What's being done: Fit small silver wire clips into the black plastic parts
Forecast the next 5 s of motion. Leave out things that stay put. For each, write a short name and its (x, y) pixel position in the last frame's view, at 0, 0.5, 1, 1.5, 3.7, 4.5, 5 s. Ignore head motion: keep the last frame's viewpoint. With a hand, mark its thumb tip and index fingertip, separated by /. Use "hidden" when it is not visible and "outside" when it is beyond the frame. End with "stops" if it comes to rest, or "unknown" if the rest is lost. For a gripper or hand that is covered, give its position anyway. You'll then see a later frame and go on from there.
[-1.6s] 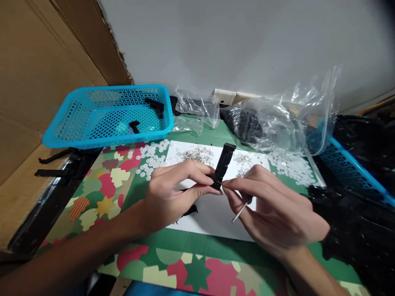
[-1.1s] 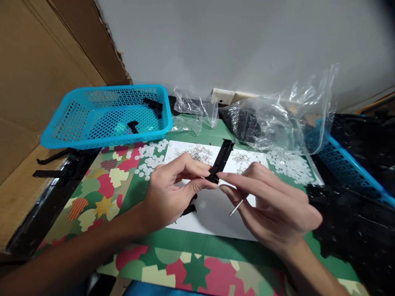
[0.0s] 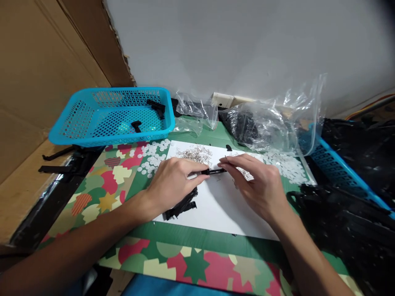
black plastic part: hidden hidden hidden hidden (188, 174) (202, 175) (212, 191)
thin metal rod tool: hidden hidden (225, 165) (226, 167) hidden hidden (237, 171)
left hand: (207, 176)/(210, 169) (206, 177)/(206, 182) (206, 175)/(203, 185) (204, 175)/(200, 186) (193, 171)/(188, 169) (204, 164)/(199, 169) (216, 174)/(211, 181)
right hand: (227, 166)/(221, 164) (214, 165)/(218, 167) (213, 168)/(216, 172) (214, 169)/(215, 174) unknown

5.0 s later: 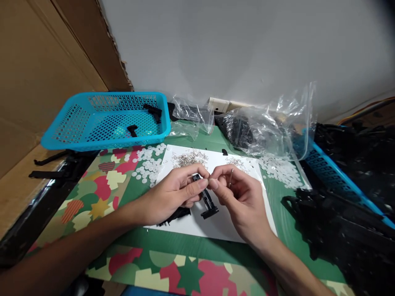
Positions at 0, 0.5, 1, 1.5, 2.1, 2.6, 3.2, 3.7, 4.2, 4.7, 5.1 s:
black plastic part: (206, 197) (204, 201) (205, 199) (212, 206) (212, 216) (212, 220) (212, 218) (211, 218) (208, 215) (198, 210) (206, 178)
left hand: (210, 180)/(206, 187) (213, 184)/(203, 191) (210, 185)/(205, 191) (212, 189)/(212, 199) (217, 200)/(213, 206) (216, 202)/(212, 209) (214, 200)/(211, 208) (212, 196)/(216, 206) (212, 194)/(213, 205) (211, 193)/(216, 213) (205, 182)/(208, 174)
right hand: (210, 179)/(211, 183) (212, 180)/(212, 181) (208, 181)/(211, 186) (218, 184)/(218, 188) (220, 190)/(219, 193) (218, 191)/(216, 193) (218, 196)/(214, 195) (219, 191)/(215, 191) (221, 196)/(214, 183) (219, 205)/(213, 198) (223, 181)/(219, 174)

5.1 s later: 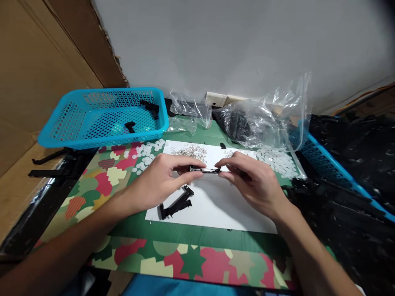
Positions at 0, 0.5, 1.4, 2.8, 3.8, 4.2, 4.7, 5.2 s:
black plastic part: (205, 170) (200, 179) (203, 179) (198, 168) (206, 173) (211, 190) (188, 212) (186, 203)
thin metal rod tool: hidden (223, 168) (226, 167) hidden (243, 164) (233, 167) (226, 194) (233, 221)
left hand: (205, 174)/(207, 166) (202, 185)/(208, 179) (202, 187)/(208, 178) (198, 171)/(204, 166) (205, 175)/(210, 172) (208, 173)/(217, 169) (205, 180)/(215, 190) (208, 197)/(196, 212)
right hand: (222, 173)/(218, 166) (226, 159)/(224, 166) (222, 166)/(221, 177) (245, 160)/(243, 164) (232, 170)/(233, 172) (221, 172)/(222, 174) (216, 187)/(214, 190) (220, 199)/(217, 214)

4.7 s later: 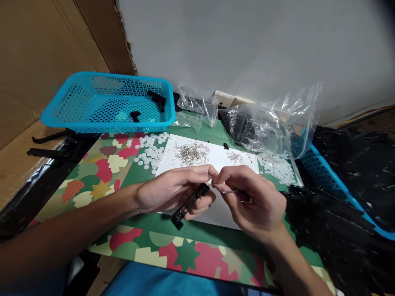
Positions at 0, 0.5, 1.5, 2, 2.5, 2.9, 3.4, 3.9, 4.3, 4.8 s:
black plastic part: (190, 205) (191, 195) (193, 195) (193, 196) (214, 174) stops
thin metal rod tool: (230, 192) (236, 217) (232, 226) (246, 187) (258, 156) (234, 166) hidden hidden hidden (227, 179)
left hand: (209, 176)/(219, 187) (214, 192)/(200, 206) (219, 187)/(196, 199) (217, 188)/(208, 199) (213, 170)/(209, 166) (212, 183)/(204, 181) (208, 186)/(196, 184) (202, 181)/(198, 183) (200, 179)/(197, 182) (199, 178)/(199, 182)
right hand: (220, 184)/(219, 186) (223, 196)/(220, 210) (226, 206)/(210, 214) (225, 203)/(206, 197) (249, 160)/(235, 165) (225, 169)/(220, 168) (218, 172)/(217, 177) (218, 175)/(218, 178) (218, 176)/(217, 180) (215, 179)/(214, 182)

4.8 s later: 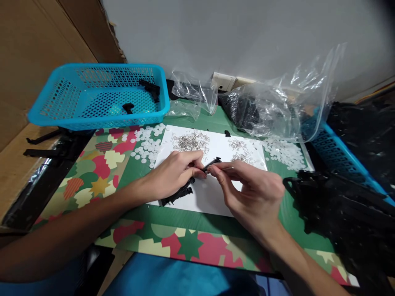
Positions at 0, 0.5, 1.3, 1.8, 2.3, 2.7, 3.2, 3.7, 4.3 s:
black plastic part: (211, 164) (214, 159) outside hidden hidden hidden hidden hidden hidden
black plastic part: (178, 188) (178, 188) (176, 182) (175, 179) (182, 154) (198, 158) (197, 153) (199, 149) (210, 163)
thin metal rod tool: (227, 168) hidden hidden hidden hidden hidden hidden hidden (232, 160)
left hand: (198, 169)/(198, 173) (210, 170)/(202, 166) unknown
right hand: (215, 169)/(213, 172) (234, 160)/(224, 159) outside unknown

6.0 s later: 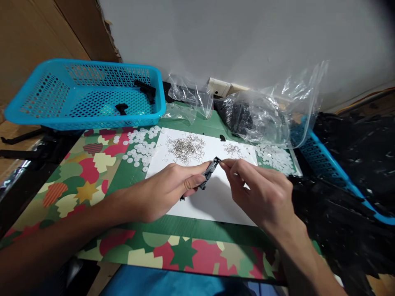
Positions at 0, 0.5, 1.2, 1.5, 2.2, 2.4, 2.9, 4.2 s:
black plastic part: (209, 172) (207, 173) (202, 161) (198, 152) (198, 155) (195, 156) (201, 169) (193, 162)
left hand: (210, 175)/(218, 177) (209, 171)/(205, 195) (200, 156)/(188, 178) (195, 149)/(201, 158) (204, 161)/(198, 165) (202, 165)/(195, 167) (216, 175)/(212, 179) (206, 162)/(201, 170)
right hand: (229, 170)/(232, 184) (230, 172)/(224, 180) (228, 166)/(229, 160) (229, 175)/(228, 176) (225, 178)/(225, 184) (227, 176)/(223, 179) (219, 195)/(202, 180) (223, 179)/(203, 172)

